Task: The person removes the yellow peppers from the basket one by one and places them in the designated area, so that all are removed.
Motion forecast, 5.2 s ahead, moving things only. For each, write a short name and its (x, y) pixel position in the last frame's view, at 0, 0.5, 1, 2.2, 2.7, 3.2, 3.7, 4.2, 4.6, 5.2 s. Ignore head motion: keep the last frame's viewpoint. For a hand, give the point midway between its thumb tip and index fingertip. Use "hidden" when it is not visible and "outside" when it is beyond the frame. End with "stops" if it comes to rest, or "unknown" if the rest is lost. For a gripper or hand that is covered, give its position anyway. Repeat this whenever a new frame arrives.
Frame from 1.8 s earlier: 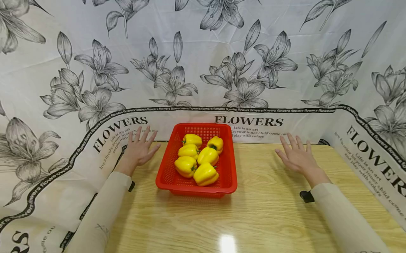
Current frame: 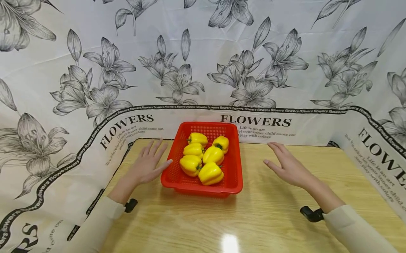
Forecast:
yellow bell pepper: (211, 174) (211, 174) (211, 174) (211, 174) (207, 175) (206, 175) (204, 174) (204, 173) (210, 171) (224, 164)
left hand: (176, 151) (180, 156) (182, 160) (184, 167) (184, 167) unknown
right hand: (271, 151) (260, 156) (247, 161) (225, 173) (219, 171) (215, 170) (213, 168) (209, 168) (217, 163) (230, 156)

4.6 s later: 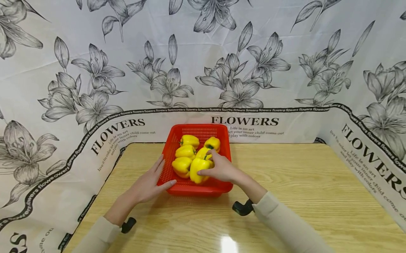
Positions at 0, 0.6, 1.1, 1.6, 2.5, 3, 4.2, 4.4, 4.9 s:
yellow bell pepper: (201, 171) (214, 163) (231, 147) (239, 147) (242, 150) stops
right hand: (207, 163) (219, 155) (236, 143) (244, 141) (250, 143) (250, 142) (256, 141) (255, 143) (243, 148)

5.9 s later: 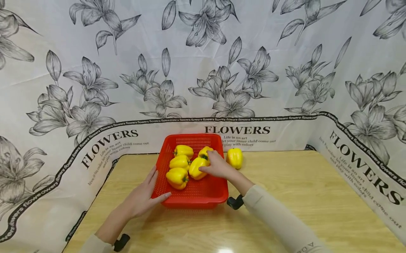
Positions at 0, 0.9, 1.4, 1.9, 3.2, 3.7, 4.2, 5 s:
yellow bell pepper: (199, 168) (192, 181) (194, 173) (212, 164) (250, 153) (254, 155) stops
right hand: (208, 161) (199, 173) (202, 166) (220, 157) (257, 146) (261, 148) stops

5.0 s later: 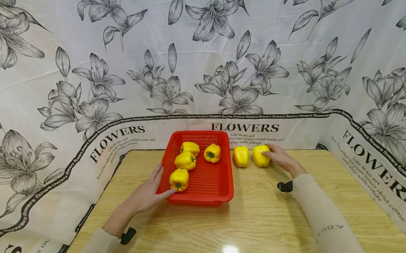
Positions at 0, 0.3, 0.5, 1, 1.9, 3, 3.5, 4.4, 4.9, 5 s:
right hand: (268, 148) (269, 147) (272, 147) (279, 149) (270, 151) (244, 159) (226, 167) (196, 177) (188, 178) (187, 179)

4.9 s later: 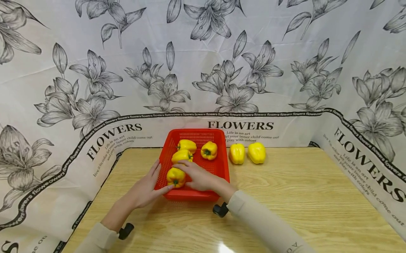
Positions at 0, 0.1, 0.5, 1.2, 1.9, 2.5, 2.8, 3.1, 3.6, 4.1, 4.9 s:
yellow bell pepper: (176, 177) (176, 178) (176, 179) (178, 179) (190, 167) (212, 154) (227, 152) (242, 151) (265, 146) (275, 147) (276, 153)
right hand: (185, 175) (184, 175) (184, 178) (184, 176) (196, 162) (221, 147) (234, 145) (251, 144) (273, 137) (283, 139) (287, 144)

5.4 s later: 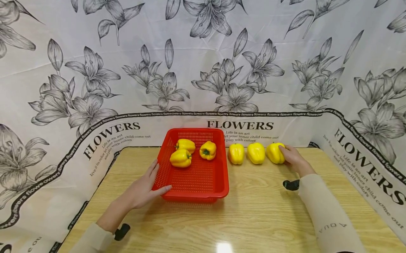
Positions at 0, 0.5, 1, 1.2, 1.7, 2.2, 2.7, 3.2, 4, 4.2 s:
right hand: (287, 145) (289, 145) (294, 143) (293, 142) (284, 143) (269, 143) (253, 144) (234, 144) (205, 141) (200, 144)

